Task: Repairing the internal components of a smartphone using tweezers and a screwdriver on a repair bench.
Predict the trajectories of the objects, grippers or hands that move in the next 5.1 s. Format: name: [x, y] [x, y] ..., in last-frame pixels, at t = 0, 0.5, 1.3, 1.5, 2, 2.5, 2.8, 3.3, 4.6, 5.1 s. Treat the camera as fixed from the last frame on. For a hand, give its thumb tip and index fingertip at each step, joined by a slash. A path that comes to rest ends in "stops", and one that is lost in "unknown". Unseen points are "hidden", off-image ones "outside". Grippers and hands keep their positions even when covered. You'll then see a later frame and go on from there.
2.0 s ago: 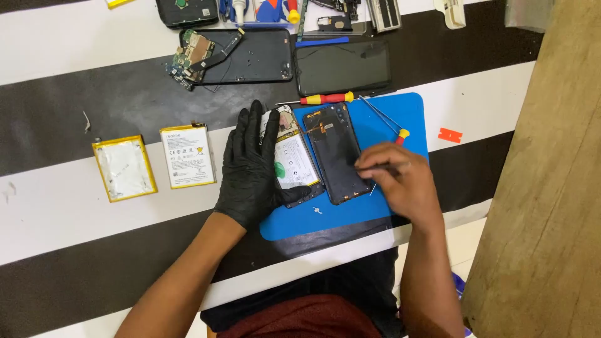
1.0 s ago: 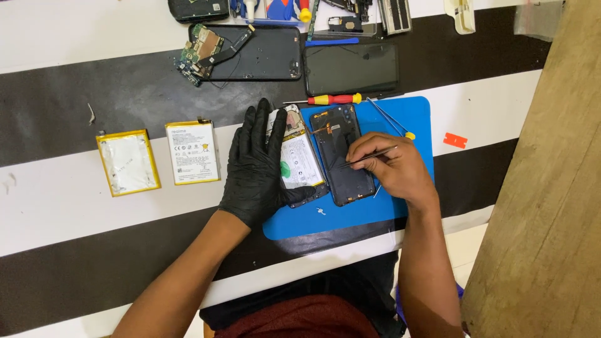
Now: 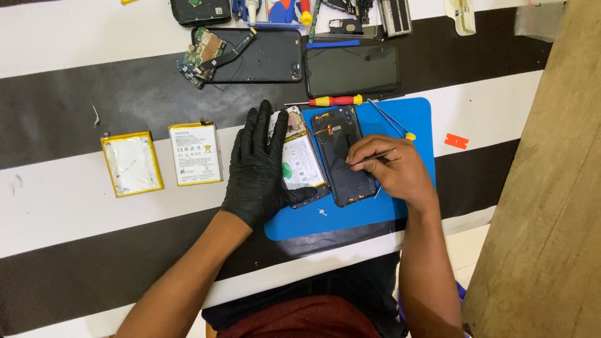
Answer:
metal tweezers: [372, 157] [374, 157] [368, 191] [370, 193] [373, 211] [370, 210] [370, 210] [371, 212] [367, 187] [367, 187]
left hand: [299, 153]/[296, 113] [302, 148]/[296, 108] [313, 164]/[291, 113] [316, 171]/[290, 116] [320, 172]/[287, 110] [324, 189]/[289, 115] [321, 161]/[286, 107] unknown
right hand: [354, 160]/[352, 163] [357, 158]/[355, 163] [355, 192]/[357, 190] [357, 194]/[360, 191] [359, 205]/[359, 204] [355, 203]/[355, 202] [355, 204]/[356, 203] [357, 203]/[356, 204] [351, 186]/[353, 182] [353, 186]/[354, 182]

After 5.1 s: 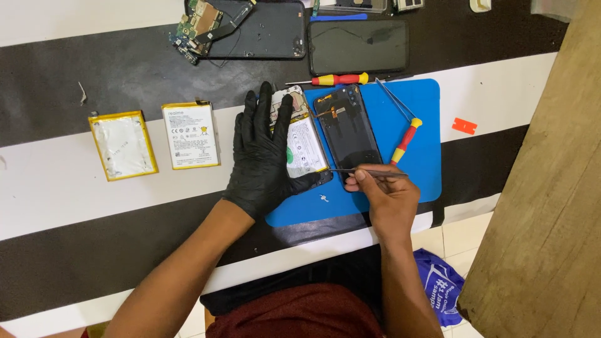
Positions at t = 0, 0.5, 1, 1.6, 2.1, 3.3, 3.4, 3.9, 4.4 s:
metal tweezers: [372, 173] [371, 171] [373, 172] [383, 196] [381, 195] [373, 169] stops
left hand: [331, 176]/[294, 93] [331, 170]/[302, 102] [333, 166]/[302, 102] [338, 157]/[290, 97] [336, 169]/[300, 104] [332, 170]/[298, 104] [331, 169]/[298, 103] [334, 163]/[300, 100] [334, 162]/[302, 98]
right hand: [357, 172]/[358, 167] [360, 170]/[360, 166] [363, 173]/[363, 167] [368, 191]/[370, 191] [365, 188]/[365, 191] [360, 169]/[359, 166] stops

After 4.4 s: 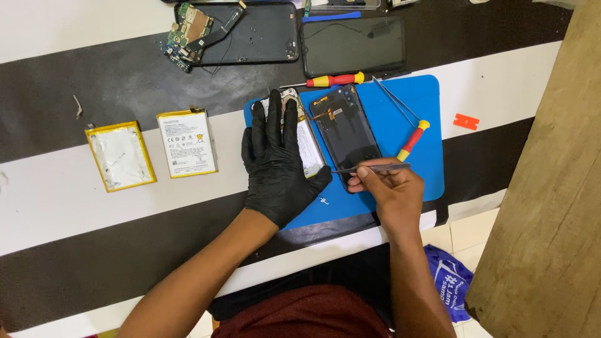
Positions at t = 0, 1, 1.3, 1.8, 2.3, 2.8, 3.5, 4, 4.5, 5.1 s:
metal tweezers: [374, 168] [438, 152] [430, 150] [415, 145] stops
red and yellow screwdriver: [408, 147] [408, 147] [408, 153] [418, 158] [378, 162] [376, 163] [378, 164] [380, 164] [381, 164] [382, 177]
right hand: [360, 168]/[359, 165] [420, 159]/[442, 149] [405, 137]/[426, 123] [415, 157]/[445, 134] [387, 159]/[420, 144] [388, 158]/[418, 144] [388, 159]/[417, 144] [391, 157]/[420, 144] [392, 159]/[422, 146] [390, 170]/[420, 154]

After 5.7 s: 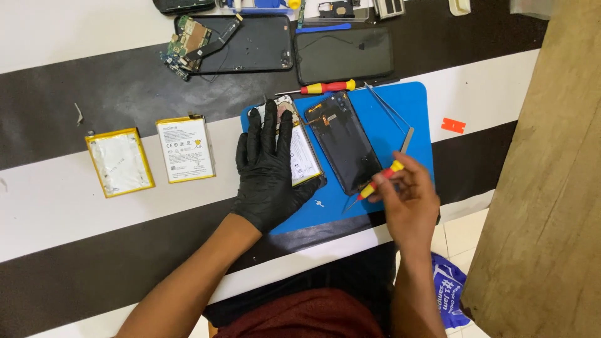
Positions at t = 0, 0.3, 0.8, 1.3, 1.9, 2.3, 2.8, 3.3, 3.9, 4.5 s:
metal tweezers: [403, 150] [404, 155] [411, 153] [365, 151] [354, 152] [355, 154] [356, 160] [359, 187] [359, 189] [365, 186]
red and yellow screwdriver: [374, 185] [356, 198] stops
right hand: [378, 178]/[396, 155] [389, 176]/[406, 168] [406, 164]/[416, 152] [351, 164]/[360, 159] [337, 159]/[336, 153] [337, 160]/[338, 157] [344, 160]/[348, 158] [339, 184]/[351, 183] [342, 183]/[355, 185] [346, 184]/[361, 184]

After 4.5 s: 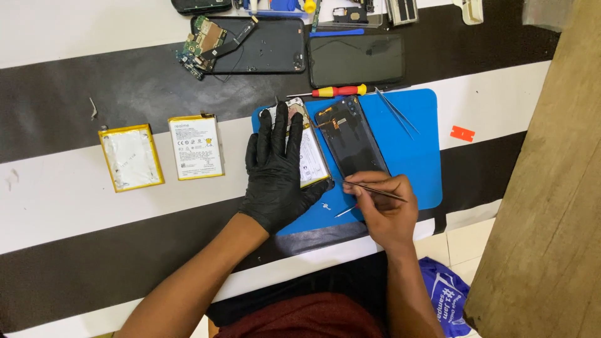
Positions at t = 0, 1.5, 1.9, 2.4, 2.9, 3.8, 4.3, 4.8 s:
metal tweezers: [376, 191] [373, 187] [374, 186] [374, 186] [374, 186] [374, 186] [373, 190] [427, 175]
right hand: [355, 188]/[370, 189] [357, 186]/[370, 186] [357, 186]/[370, 184] [357, 185]/[370, 183] [357, 184]/[371, 184] [357, 185]/[371, 184] [354, 186]/[367, 187] [398, 173]/[419, 171]

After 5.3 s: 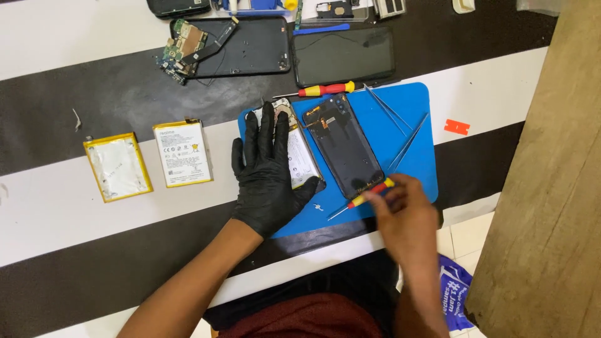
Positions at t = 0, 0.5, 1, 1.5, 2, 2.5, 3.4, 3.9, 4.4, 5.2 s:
red and yellow screwdriver: [362, 198] [377, 189] [360, 178] [359, 177] [360, 176] [359, 178] [346, 184] [345, 185] [345, 184] [340, 187]
right hand: [363, 197]/[391, 180] [383, 190]/[413, 167] [371, 179]/[399, 160] [369, 179]/[396, 160] [372, 176]/[401, 157] [371, 179]/[401, 162] [352, 187]/[369, 169] [348, 189]/[365, 176] [344, 187]/[363, 173] [334, 193]/[344, 180]

